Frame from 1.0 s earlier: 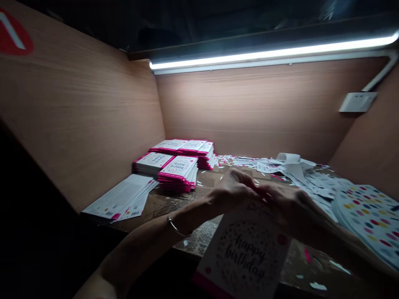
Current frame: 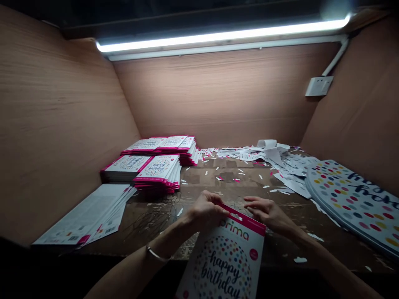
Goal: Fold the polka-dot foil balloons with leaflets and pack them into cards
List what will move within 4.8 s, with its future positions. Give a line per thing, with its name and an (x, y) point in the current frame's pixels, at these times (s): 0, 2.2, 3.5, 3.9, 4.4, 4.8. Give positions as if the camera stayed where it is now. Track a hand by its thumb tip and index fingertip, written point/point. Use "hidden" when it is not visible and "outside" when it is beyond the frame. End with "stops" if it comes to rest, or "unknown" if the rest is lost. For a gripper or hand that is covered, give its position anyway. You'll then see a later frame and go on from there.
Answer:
pink-edged birthday card pack: (224, 257) (156, 165) (161, 163) stops
left hand: (234, 215)/(227, 214) (185, 157)/(183, 159) (259, 209)/(261, 204) stops
right hand: (252, 212)/(243, 212) (330, 212)/(332, 199) (313, 176)/(316, 174) (335, 161)/(335, 158) (328, 174)/(340, 169) (342, 168)/(350, 163)

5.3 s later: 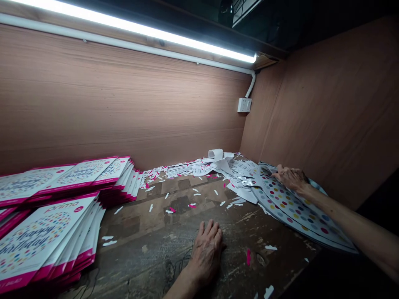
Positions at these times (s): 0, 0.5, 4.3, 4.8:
polka-dot foil balloon: hidden (300, 205) (207, 261) (218, 268)
small stack of polka-dot foil balloons: hidden (300, 210) (210, 272) (219, 278)
left hand: (221, 244)/(224, 236) (253, 186)/(248, 184) unknown
right hand: (273, 174)/(280, 172) (283, 165)/(291, 165) outside outside

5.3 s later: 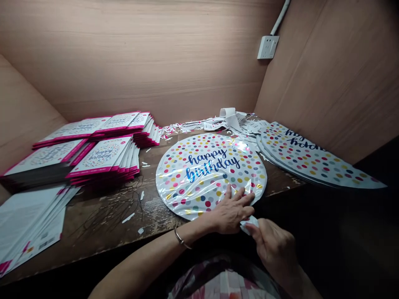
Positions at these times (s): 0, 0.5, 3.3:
left hand: (244, 222)/(250, 218) (243, 207)/(245, 204) (189, 246)/(195, 209)
right hand: (250, 223)/(256, 237) (240, 202)/(243, 213) (224, 209)/(214, 196)

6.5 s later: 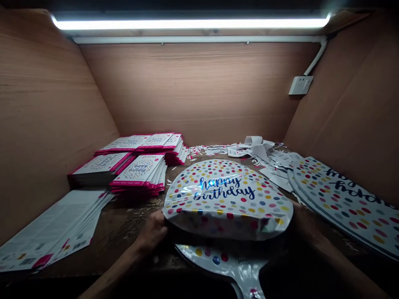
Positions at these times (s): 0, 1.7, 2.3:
polka-dot foil balloon: (228, 199) (227, 213) (227, 223)
right hand: (281, 208)/(280, 207) (265, 183)/(271, 194) (259, 197)/(246, 190)

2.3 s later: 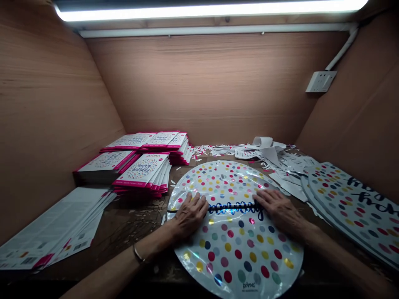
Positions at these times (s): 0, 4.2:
polka-dot foil balloon: (234, 233) (248, 176)
left hand: (208, 218)/(210, 210) (220, 220)/(224, 204)
right hand: (269, 205)/(255, 196) (251, 160)/(247, 144)

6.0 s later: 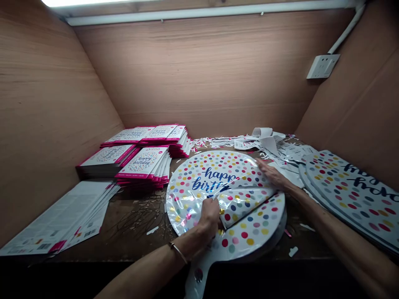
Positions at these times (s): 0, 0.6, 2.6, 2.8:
polka-dot foil balloon: (243, 203) (239, 200) (232, 192) (232, 192)
left hand: (220, 198)/(220, 201) (215, 197)/(213, 201) (231, 169)/(227, 167) (233, 171)/(227, 170)
right hand: (261, 166)/(256, 159) (267, 233)/(252, 220) (233, 189)/(232, 178) (232, 189)/(232, 177)

